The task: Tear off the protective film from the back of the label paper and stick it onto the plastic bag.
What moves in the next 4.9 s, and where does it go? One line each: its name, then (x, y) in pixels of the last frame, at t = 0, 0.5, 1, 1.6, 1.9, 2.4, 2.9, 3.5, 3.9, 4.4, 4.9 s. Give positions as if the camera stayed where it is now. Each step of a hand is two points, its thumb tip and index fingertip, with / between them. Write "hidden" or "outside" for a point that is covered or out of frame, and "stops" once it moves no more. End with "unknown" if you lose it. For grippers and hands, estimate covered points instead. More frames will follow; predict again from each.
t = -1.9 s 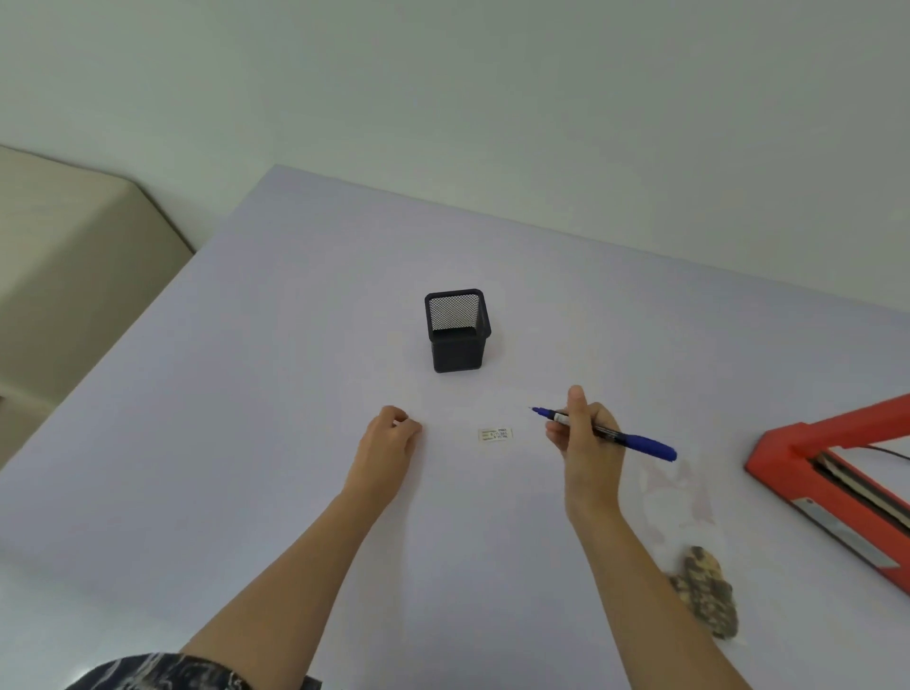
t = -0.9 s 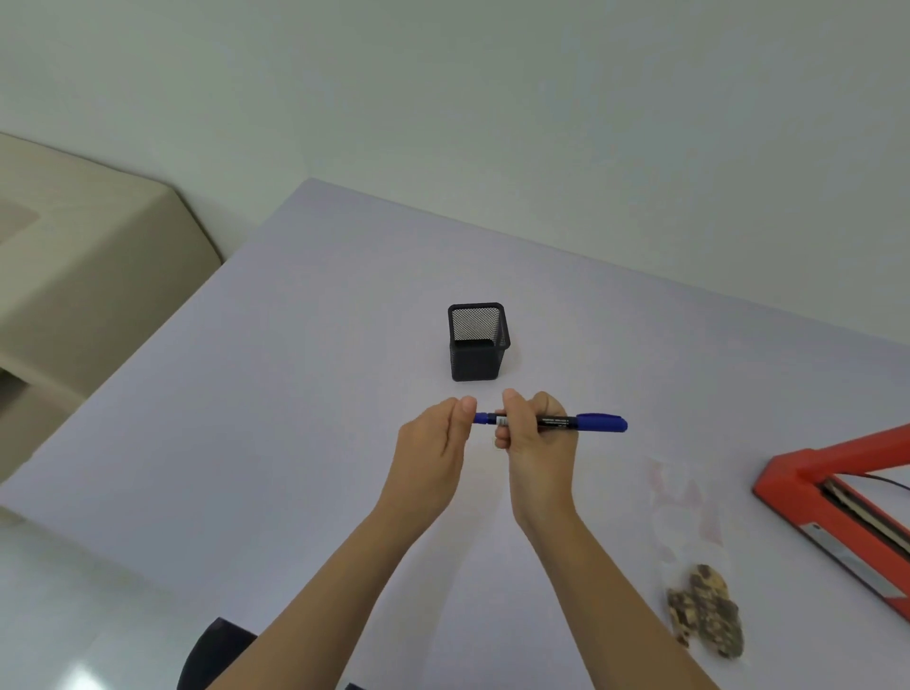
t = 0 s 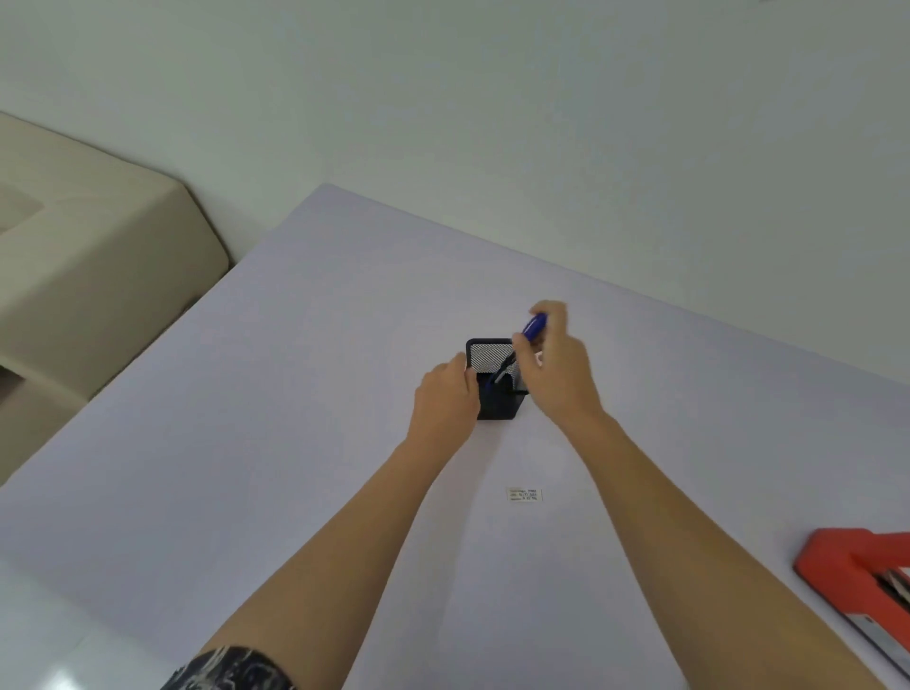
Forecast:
blue marker pen: (519, 349) (505, 366) stops
small white written label: (523, 495) (523, 495) (521, 496) (538, 495) (542, 492) (540, 501) (540, 507) (541, 517) (538, 513) (536, 516) (530, 513)
left hand: (463, 368)/(464, 373) (467, 376)/(463, 367) (504, 507)/(502, 490) (514, 488)/(524, 486) (516, 482)/(525, 466) (525, 504)/(532, 495) (526, 511)/(536, 502) (536, 523)/(543, 517) (538, 520)/(542, 517) (528, 519)/(539, 522) (514, 509)/(527, 520)
right hand: (519, 336)/(532, 318) (513, 350)/(544, 319) (534, 504)/(536, 487) (557, 500)/(549, 487) (560, 498)/(551, 480) (548, 502)/(545, 478) (551, 505)/(545, 477) (552, 515)/(547, 482) (544, 512)/(543, 481) (543, 516)/(542, 484) (532, 520)/(540, 478)

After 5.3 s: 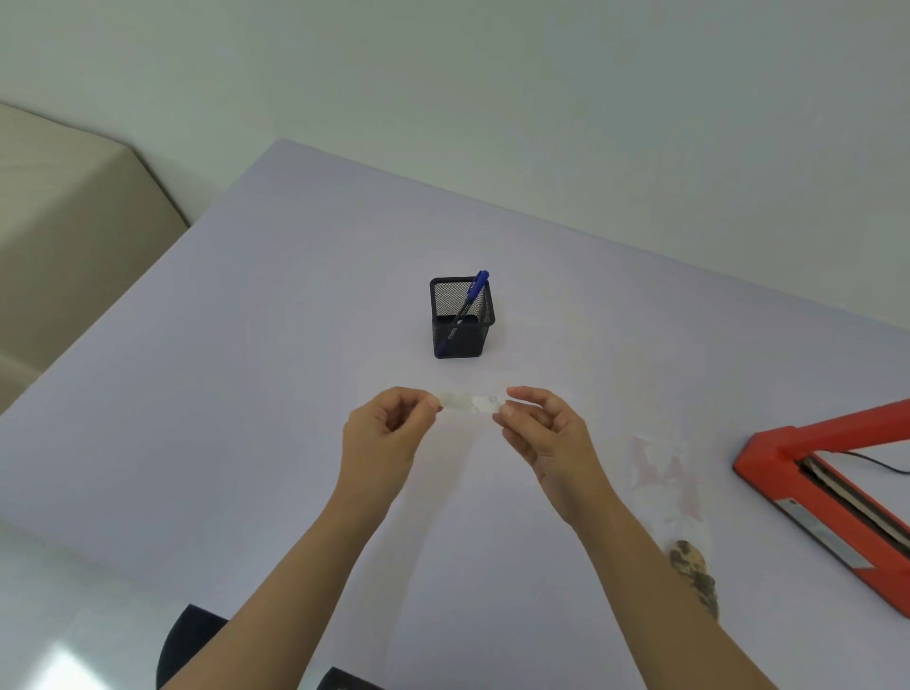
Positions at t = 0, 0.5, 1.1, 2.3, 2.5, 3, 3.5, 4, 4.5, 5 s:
small white written label: (454, 401) (400, 424) (559, 447) (677, 493) (671, 499) stops
white label backing film: (485, 404) (456, 442) stops
left hand: (429, 402)/(438, 407) (388, 426)/(397, 429) (561, 459)/(566, 460) (664, 488)/(664, 492) (654, 487)/(655, 493) (652, 481)/(647, 484) (653, 489)/(647, 482) (646, 518)/(655, 500) (653, 513)/(645, 488) (650, 513)/(648, 488)
right hand: (501, 412)/(504, 393) (474, 436)/(476, 427) (580, 468)/(568, 448) (690, 490)/(689, 488) (687, 493)/(682, 493) (688, 492)/(681, 494) (690, 506)/(691, 486) (690, 533)/(677, 508) (686, 532)/(682, 494) (686, 532)/(679, 496)

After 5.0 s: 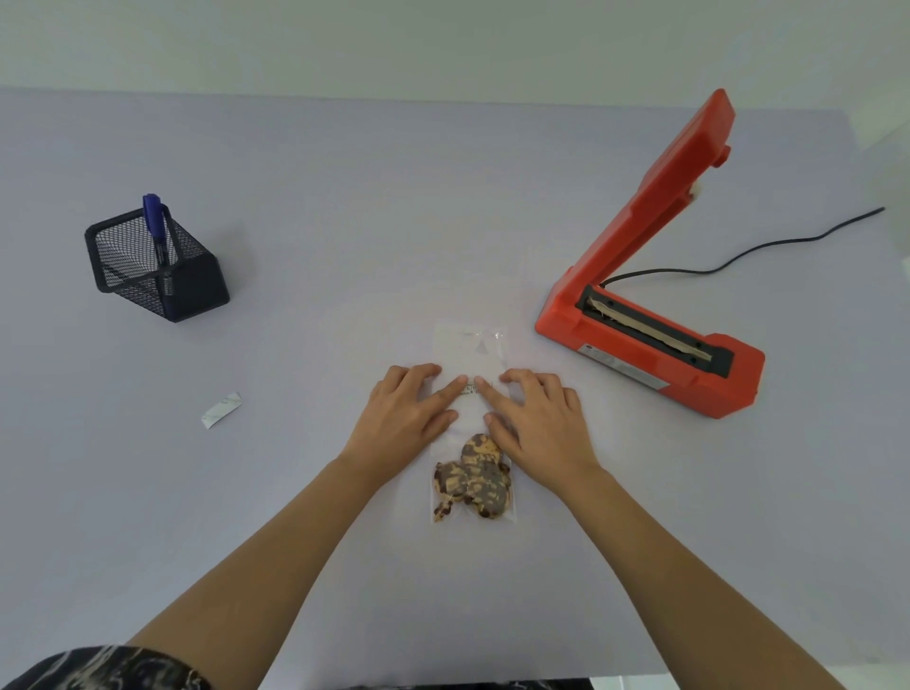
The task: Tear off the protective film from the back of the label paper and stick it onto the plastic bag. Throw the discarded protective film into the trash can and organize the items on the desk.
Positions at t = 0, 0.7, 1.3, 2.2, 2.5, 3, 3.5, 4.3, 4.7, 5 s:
blue marker pen: (161, 248) (161, 248) (161, 248) (161, 248) (161, 248) (161, 248) (305, 75) (313, 69) stops
small white written label: (469, 387) (463, 387) (402, 301) (396, 140) stops
clear plastic bag of dried pieces: (472, 440) (469, 436) (407, 339) (395, 178) stops
black mesh pen holder: (159, 265) (159, 265) (159, 265) (159, 265) (159, 265) (159, 265) (305, 106) (317, 89) stops
left hand: (453, 408)/(454, 380) (446, 408)/(412, 362) (375, 316)/(366, 309) (362, 139)/(363, 147) (357, 134)/(345, 134) (190, 224)/(84, 201) (326, 81)/(268, 51) (268, 234)/(260, 204) (218, 415)/(215, 396) (215, 414)/(213, 406)
right hand: (492, 414)/(485, 377) (479, 448)/(515, 412) (417, 380)/(434, 336) (397, 180)/(428, 167) (400, 191)/(434, 177) (353, 279)/(382, 250) (357, 281)/(381, 244) (352, 289)/(377, 256) (300, 376)/(336, 343) (289, 405)/(321, 366)

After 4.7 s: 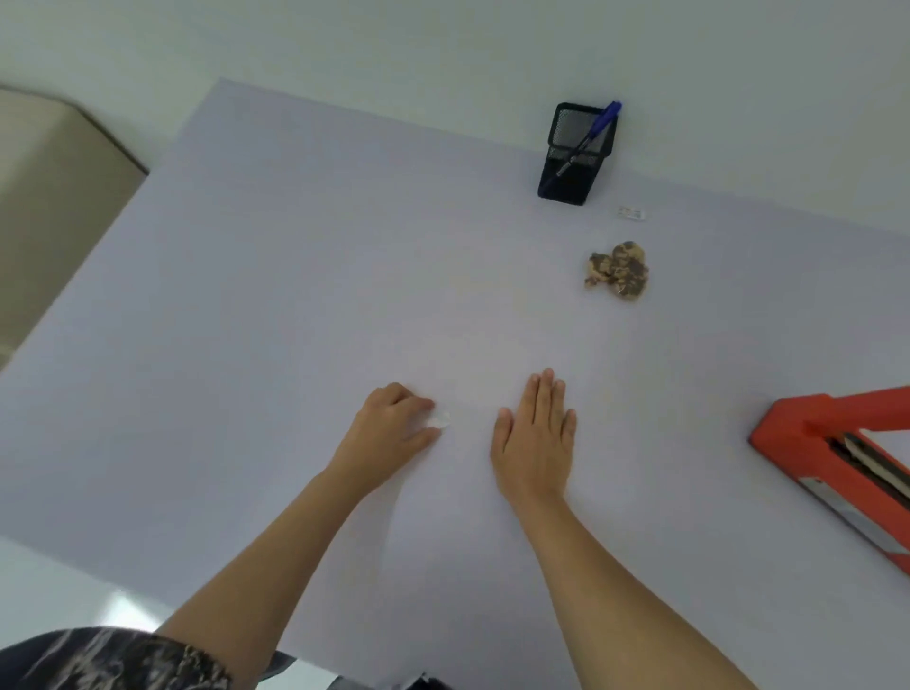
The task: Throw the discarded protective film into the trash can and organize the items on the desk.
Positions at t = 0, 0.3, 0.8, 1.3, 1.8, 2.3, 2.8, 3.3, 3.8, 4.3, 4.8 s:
white label backing film: (438, 420) (430, 424) (236, 541) outside (231, 607) (233, 605) hidden hidden hidden hidden hidden
red heat sealer: (845, 465) (845, 465) (845, 465) (845, 465) (845, 465) (845, 465) (845, 465) (845, 465) (845, 465) (877, 436) (871, 305)
left hand: (429, 428)/(427, 408) (427, 426)/(423, 416) (226, 556)/(238, 555) outside (231, 607)/(235, 608) (241, 611)/(242, 606) outside outside (832, 482)/(806, 480) (864, 406)/(858, 376) (851, 270)/(860, 258)
right hand: (507, 415)/(535, 390) (491, 438)/(517, 408) (331, 543)/(370, 479) (133, 687)/(162, 634) (294, 584)/(313, 558) (302, 584)/(315, 558) outside/(108, 663) outside outside outside outside

